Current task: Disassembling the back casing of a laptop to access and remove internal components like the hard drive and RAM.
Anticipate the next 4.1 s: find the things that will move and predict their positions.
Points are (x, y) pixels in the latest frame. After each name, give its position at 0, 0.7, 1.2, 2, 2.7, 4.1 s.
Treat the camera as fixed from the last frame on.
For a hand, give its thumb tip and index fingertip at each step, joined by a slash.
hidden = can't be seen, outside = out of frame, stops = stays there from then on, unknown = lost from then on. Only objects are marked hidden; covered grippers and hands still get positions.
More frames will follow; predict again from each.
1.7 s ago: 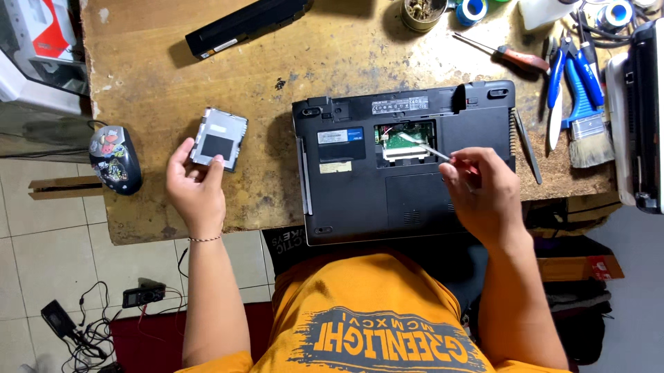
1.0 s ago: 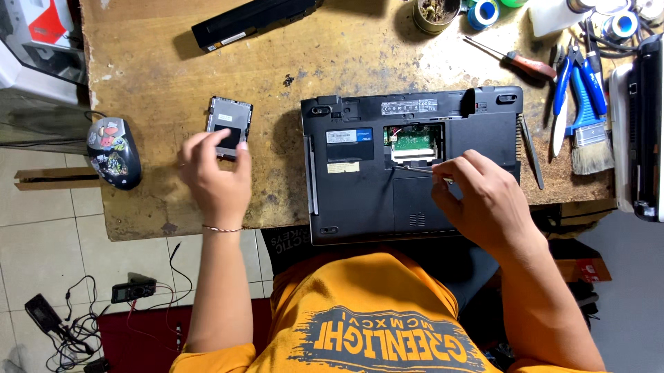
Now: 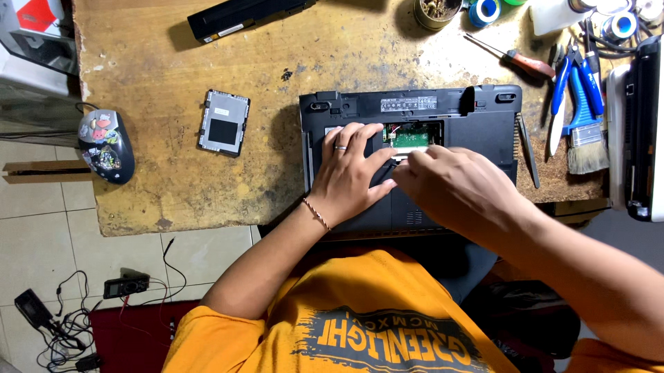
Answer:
red-handled screwdriver with long silver shaft: (397, 163) (395, 165) (399, 166) hidden hidden (487, 174)
left hand: (390, 181)/(392, 153) (370, 163)/(404, 142) (373, 160)/(394, 147) (376, 162)/(385, 159) (380, 169)/(388, 159) (281, 92)/(280, 93)
right hand: (422, 176)/(420, 179) (415, 172)/(419, 173) (412, 175)/(426, 177) (413, 174)/(415, 166) (422, 178)/(416, 164) (488, 185)/(496, 170)

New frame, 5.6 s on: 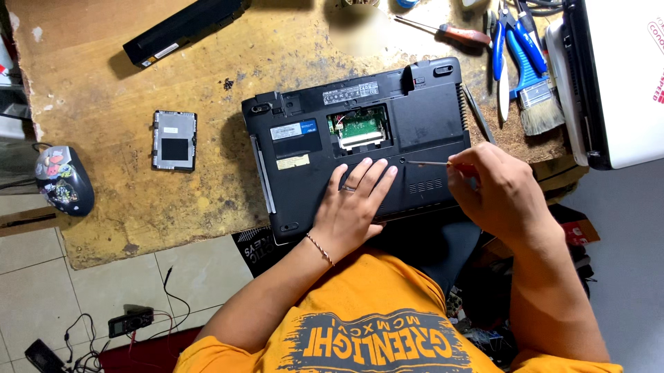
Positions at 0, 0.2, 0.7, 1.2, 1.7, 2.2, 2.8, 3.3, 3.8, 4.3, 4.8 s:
red-handled screwdriver with long silver shaft: (446, 164) (441, 162) (415, 160) (422, 160) (415, 159) (404, 160) (409, 159) (408, 162) (404, 162) (396, 161) (412, 161)
left hand: (380, 227)/(394, 171) (381, 227)/(393, 171) (381, 228)/(393, 171) (378, 227)/(392, 173) (371, 204)/(395, 175) (364, 201)/(388, 176) (368, 201)/(390, 174) (365, 203)/(389, 176) (368, 198)/(389, 176) (368, 218)/(389, 173) (389, 205)/(386, 171)
right hand: (451, 171)/(456, 166) (447, 167)/(453, 167) (423, 161)/(447, 165) (437, 171)/(438, 162) (427, 163)/(439, 165) (422, 170)/(430, 162) (415, 158)/(454, 171) (448, 167)/(428, 164) (426, 167)/(429, 167) (411, 172)/(394, 150) (420, 165)/(414, 140)

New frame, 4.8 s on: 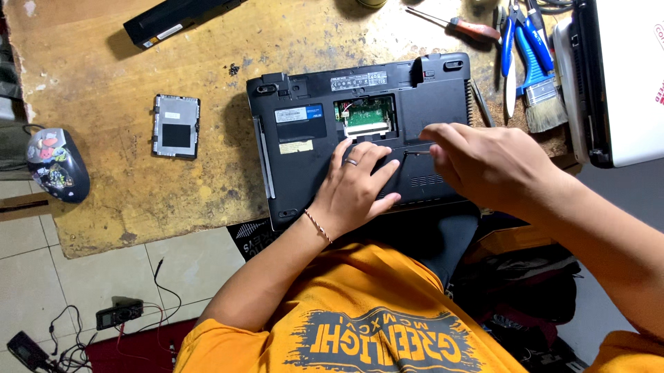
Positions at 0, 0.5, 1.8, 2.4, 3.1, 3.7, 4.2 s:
red-handled screwdriver with long silver shaft: (425, 153) (428, 150) (439, 155) (465, 161) (452, 160) (428, 153) (425, 151)
left hand: (397, 198)/(396, 163) (395, 182)/(395, 158) (398, 164)/(396, 152) stops
right hand: (434, 158)/(428, 132) (437, 156)/(433, 131) (443, 161)/(439, 140) (467, 169)/(474, 162) (455, 162)/(457, 156) (431, 156)/(431, 144) (438, 153)/(427, 136)

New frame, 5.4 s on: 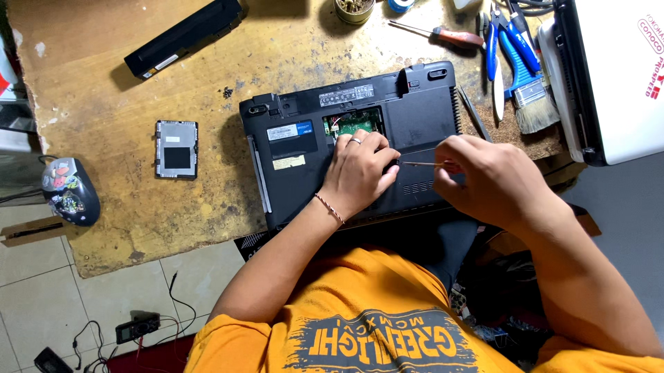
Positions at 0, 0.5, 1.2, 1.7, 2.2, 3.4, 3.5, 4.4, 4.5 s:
red-handled screwdriver with long silver shaft: (440, 165) (489, 145) (479, 155) (473, 159) (473, 158) (464, 159) (463, 159) (448, 164) (443, 165)
left hand: (396, 166)/(392, 159) (392, 150)/(392, 163) (402, 154)/(396, 152) (397, 149)/(392, 144) (404, 152)/(401, 157) (395, 161)/(395, 154) (395, 163)/(396, 154) (387, 157)/(382, 147) (387, 166)/(386, 153)
right hand: (442, 171)/(446, 165) (491, 150)/(499, 146) (485, 155)/(492, 152) (476, 157)/(482, 155) (478, 158)/(482, 156) (471, 158)/(475, 157) (470, 158)/(475, 157) (450, 163)/(458, 159) (445, 165)/(451, 162)

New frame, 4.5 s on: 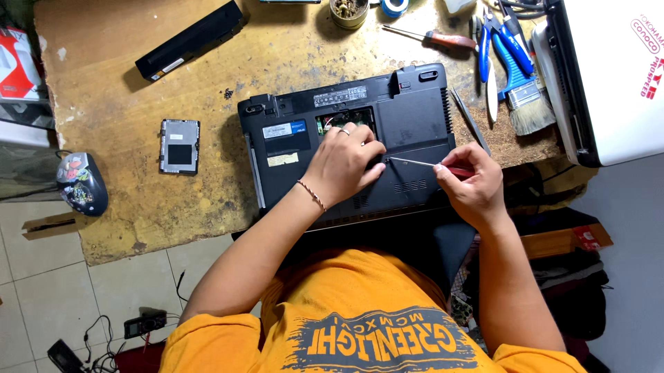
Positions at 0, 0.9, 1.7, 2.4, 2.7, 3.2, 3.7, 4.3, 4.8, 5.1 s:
red-handled screwdriver with long silver shaft: (435, 166) (452, 166) (439, 167) (422, 162) (409, 161) (393, 160) (404, 160) (426, 150) (380, 203) (380, 215)
left hand: (379, 165)/(377, 152) (391, 165)/(390, 153) (379, 168)/(378, 149) (378, 166)/(376, 163) (379, 167)/(375, 164) (377, 167)/(374, 160) (377, 167)/(374, 160) (363, 154)/(360, 150) (215, 112)/(216, 120) (222, 106)/(222, 114)
right hand: (437, 165)/(443, 163) (454, 163)/(461, 163) (443, 164)/(451, 163) (426, 163)/(432, 164) (416, 162)/(419, 164) (404, 160)/(401, 146) (408, 164)/(414, 156) (430, 155)/(436, 151) (366, 216)/(391, 208) (372, 228)/(390, 218)

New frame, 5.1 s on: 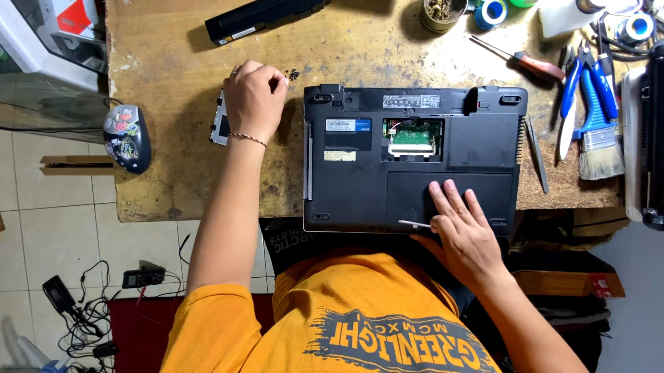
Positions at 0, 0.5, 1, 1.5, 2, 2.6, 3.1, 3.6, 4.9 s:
red-handled screwdriver with long silver shaft: (425, 226) (437, 227) (498, 186) (528, 156) (516, 119) (540, 154) (544, 165) (475, 200) hidden
large black vented hard drive cover: (448, 201) (450, 202) (436, 163) (238, 119) (196, 123) (207, 117) stops
left hand: (282, 79)/(281, 89) (280, 89)/(281, 86) (397, 183)/(391, 128) (219, 161)/(202, 147) (195, 172)/(193, 173) (362, 201)/(344, 166) (390, 232)/(380, 165) (389, 231)/(385, 177) (385, 231)/(380, 175)
right hand: (414, 237)/(435, 231) (425, 231)/(450, 222) (486, 166)/(495, 173) (541, 129)/(548, 138) (516, 137)/(502, 122) (550, 161)/(556, 160) (555, 172)/(558, 172) (485, 207)/(500, 200) (409, 226)/(412, 218)

